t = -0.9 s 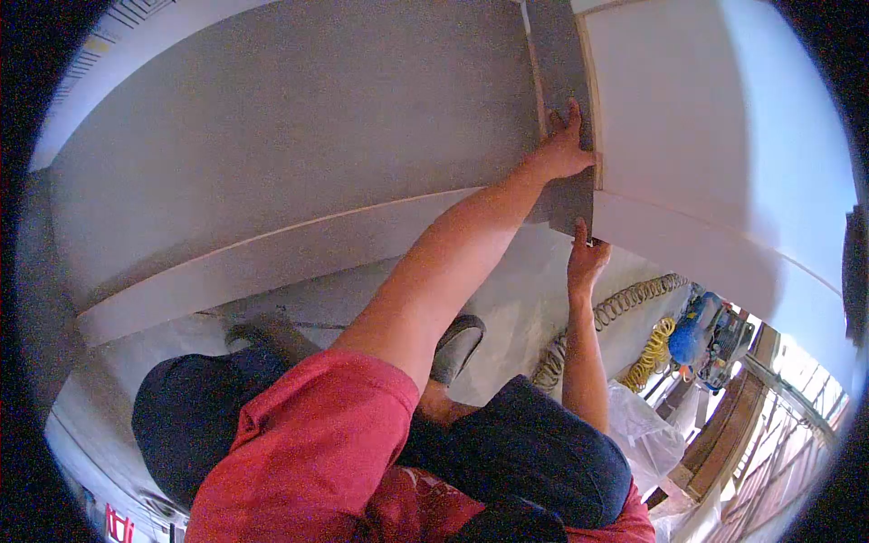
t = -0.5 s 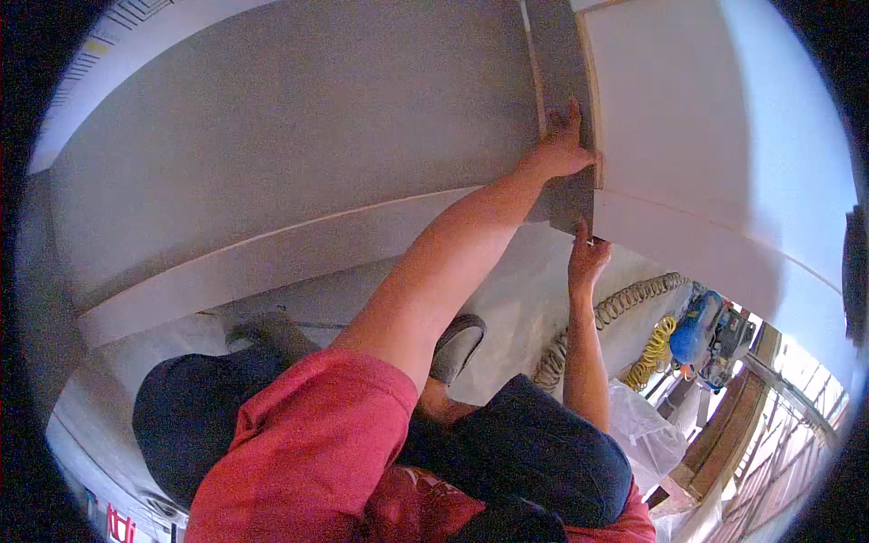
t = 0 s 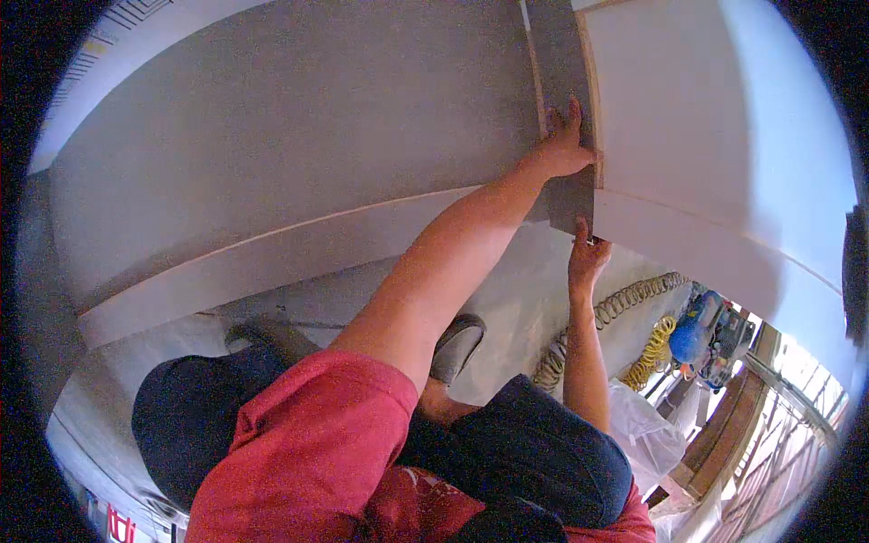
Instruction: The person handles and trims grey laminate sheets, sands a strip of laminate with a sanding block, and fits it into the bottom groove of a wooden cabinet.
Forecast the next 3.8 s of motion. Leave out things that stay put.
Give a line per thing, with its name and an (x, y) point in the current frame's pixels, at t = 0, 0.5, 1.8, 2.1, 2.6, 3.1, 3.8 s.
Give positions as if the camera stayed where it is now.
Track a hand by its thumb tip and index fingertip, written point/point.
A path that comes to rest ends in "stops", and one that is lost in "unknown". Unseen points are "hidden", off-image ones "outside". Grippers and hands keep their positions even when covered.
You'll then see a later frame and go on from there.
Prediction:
left hand: (601, 158)/(567, 96) (600, 158)/(566, 96) (599, 160)/(566, 95) (599, 160)/(565, 95) (598, 165)/(574, 99) (588, 171)/(561, 101) (600, 161)/(566, 95)
right hand: (581, 219)/(587, 219) (581, 220)/(589, 222) (565, 229)/(566, 233) (563, 230)/(559, 233) (561, 232)/(561, 228) (559, 233)/(557, 229) (559, 224)/(558, 226)

